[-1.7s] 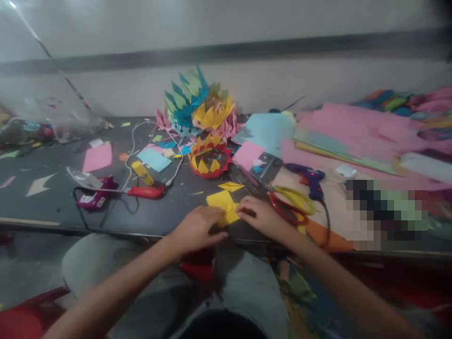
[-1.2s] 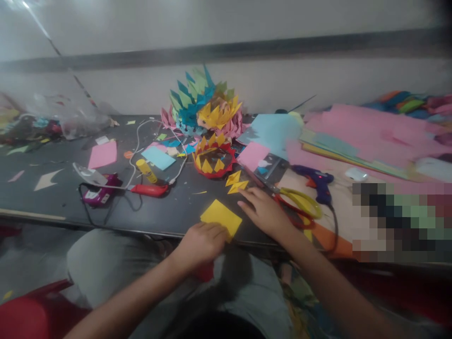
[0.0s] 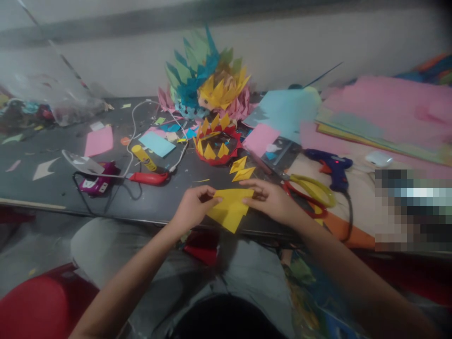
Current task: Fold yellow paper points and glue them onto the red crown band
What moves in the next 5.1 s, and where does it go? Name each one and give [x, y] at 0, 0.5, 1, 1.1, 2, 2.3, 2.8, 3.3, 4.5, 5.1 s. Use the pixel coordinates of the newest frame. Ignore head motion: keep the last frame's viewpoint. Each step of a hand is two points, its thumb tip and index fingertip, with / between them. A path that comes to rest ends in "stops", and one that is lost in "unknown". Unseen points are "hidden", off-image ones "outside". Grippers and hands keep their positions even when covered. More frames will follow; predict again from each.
creased yellow paper piece: [232, 198] [230, 205] [228, 205] [227, 205] [227, 206] [228, 206] [227, 207] [225, 204] stops
left hand: [221, 199]/[218, 199] [212, 203]/[221, 203] [211, 207]/[220, 204] [211, 207]/[221, 205] [211, 210]/[216, 207] [217, 214]/[221, 211] [203, 216]/[214, 202] [208, 210]/[212, 194] [219, 195]/[217, 198] [226, 210]/[226, 205]
right hand: [242, 199]/[238, 187] [248, 203]/[237, 205] [245, 208]/[237, 208] [243, 209]/[237, 208] [249, 210]/[234, 214] [245, 211]/[237, 213] [254, 215]/[240, 209] [254, 215]/[249, 213] [238, 196]/[234, 197] [240, 207]/[229, 204]

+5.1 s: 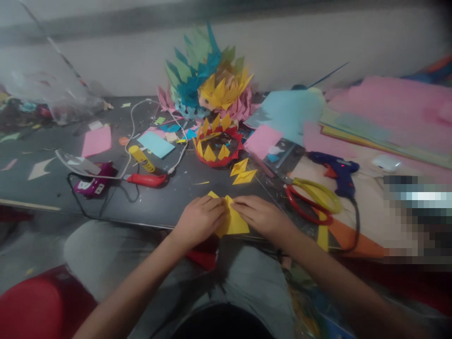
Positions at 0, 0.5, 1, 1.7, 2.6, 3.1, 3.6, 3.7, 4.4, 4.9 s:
creased yellow paper piece: [226, 207] [226, 207] [225, 207] [226, 204] [221, 210] [221, 197] [228, 199] [244, 209] [232, 202] [226, 209]
left hand: [225, 214]/[226, 209] [225, 215]/[226, 210] [226, 215]/[226, 209] [229, 217]/[231, 205] [222, 242]/[222, 217] [223, 207]/[222, 198] [228, 202]/[231, 199] [236, 204]/[236, 197] [225, 199]/[218, 201] [215, 202]/[213, 204]
right hand: [240, 211]/[228, 208] [239, 209]/[230, 210] [239, 210]/[231, 210] [235, 211]/[233, 212] [233, 207]/[227, 196] [232, 204]/[228, 202] [254, 203]/[258, 196] [253, 209]/[258, 199] [243, 199]/[243, 205] [233, 199]/[227, 199]

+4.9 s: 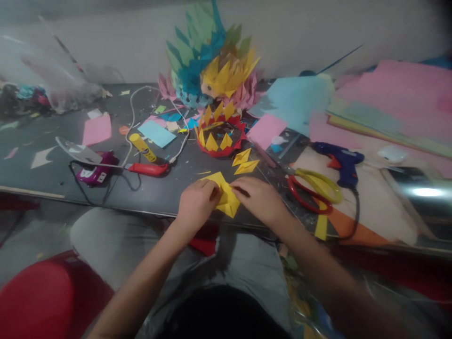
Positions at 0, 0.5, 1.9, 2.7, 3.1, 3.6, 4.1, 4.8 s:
left hand: [217, 191]/[215, 193] [222, 199]/[223, 197] [221, 201]/[223, 197] [222, 201]/[222, 197] [221, 201]/[222, 197] [227, 207]/[227, 192] [231, 213]/[228, 193] [229, 220]/[226, 195]
right hand: [235, 189]/[229, 188] [235, 194]/[226, 194] [235, 195]/[228, 197] [235, 194]/[228, 198] [235, 194]/[228, 198] [235, 196]/[229, 197] [232, 188]/[224, 186] [228, 189]/[222, 185]

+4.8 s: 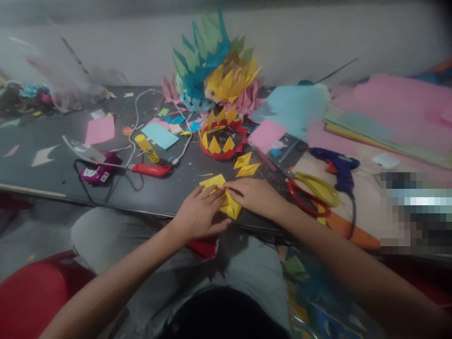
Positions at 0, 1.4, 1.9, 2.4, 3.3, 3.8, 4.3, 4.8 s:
creased yellow paper piece: [230, 203] [234, 194] [229, 191] [227, 193] [226, 193] [226, 195] [227, 194] [233, 191]
flat yellow paper square: [214, 183] [214, 183] [214, 183] [214, 183] [214, 183] [214, 183] [214, 183] [224, 198]
left hand: [231, 221]/[228, 197] [223, 187]/[227, 187] [224, 190]/[223, 193] [219, 191]/[222, 193] [214, 195]/[220, 193] [222, 203]/[220, 193] [219, 212]/[222, 191] [228, 204]/[225, 199]
right hand: [231, 191]/[224, 187] [243, 193]/[243, 194] [232, 190]/[230, 188] [234, 200]/[226, 197] [237, 202]/[227, 199] [238, 203]/[226, 196] [247, 205]/[240, 196] [242, 202]/[236, 202]

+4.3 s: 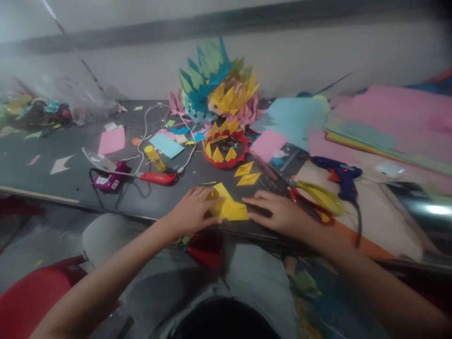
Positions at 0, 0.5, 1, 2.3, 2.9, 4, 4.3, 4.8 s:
creased yellow paper piece: [230, 202] [237, 199] [239, 195] [240, 200] [241, 200] [244, 198] [244, 198] [243, 194]
flat yellow paper square: [220, 211] [227, 206] [237, 216] [237, 216] [228, 208] [228, 208] [246, 230] [246, 230]
left hand: [222, 219]/[226, 199] [231, 212]/[229, 207] [233, 203]/[230, 204] [236, 215]/[237, 215] [240, 231]/[239, 218] [247, 238]/[244, 211] [241, 213]/[241, 211] [239, 198]/[238, 188]
right hand: [250, 213]/[243, 203] [245, 210]/[239, 210] [245, 205]/[239, 201] [241, 203]/[244, 205] [240, 203]/[246, 204] [248, 201]/[250, 198] [251, 200]/[250, 194] [247, 199]/[248, 197]

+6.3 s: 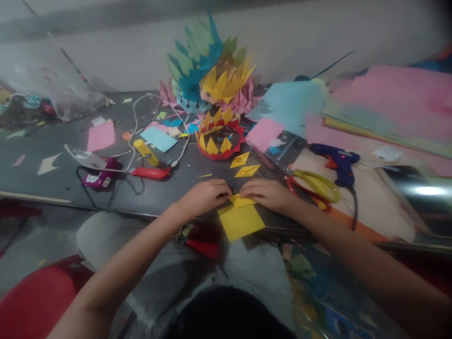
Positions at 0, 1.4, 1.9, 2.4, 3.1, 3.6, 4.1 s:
left hand: [228, 196]/[231, 198] [229, 202]/[224, 203] [228, 205]/[226, 202] [230, 205]/[224, 204] [238, 202]/[232, 201] [241, 205]/[241, 204] [242, 207]/[242, 204]
right hand: [244, 194]/[238, 199] [247, 193]/[238, 198] [246, 193]/[237, 199] [254, 194]/[246, 196] [248, 206]/[243, 201] [260, 200]/[249, 206] [247, 199]/[248, 202]

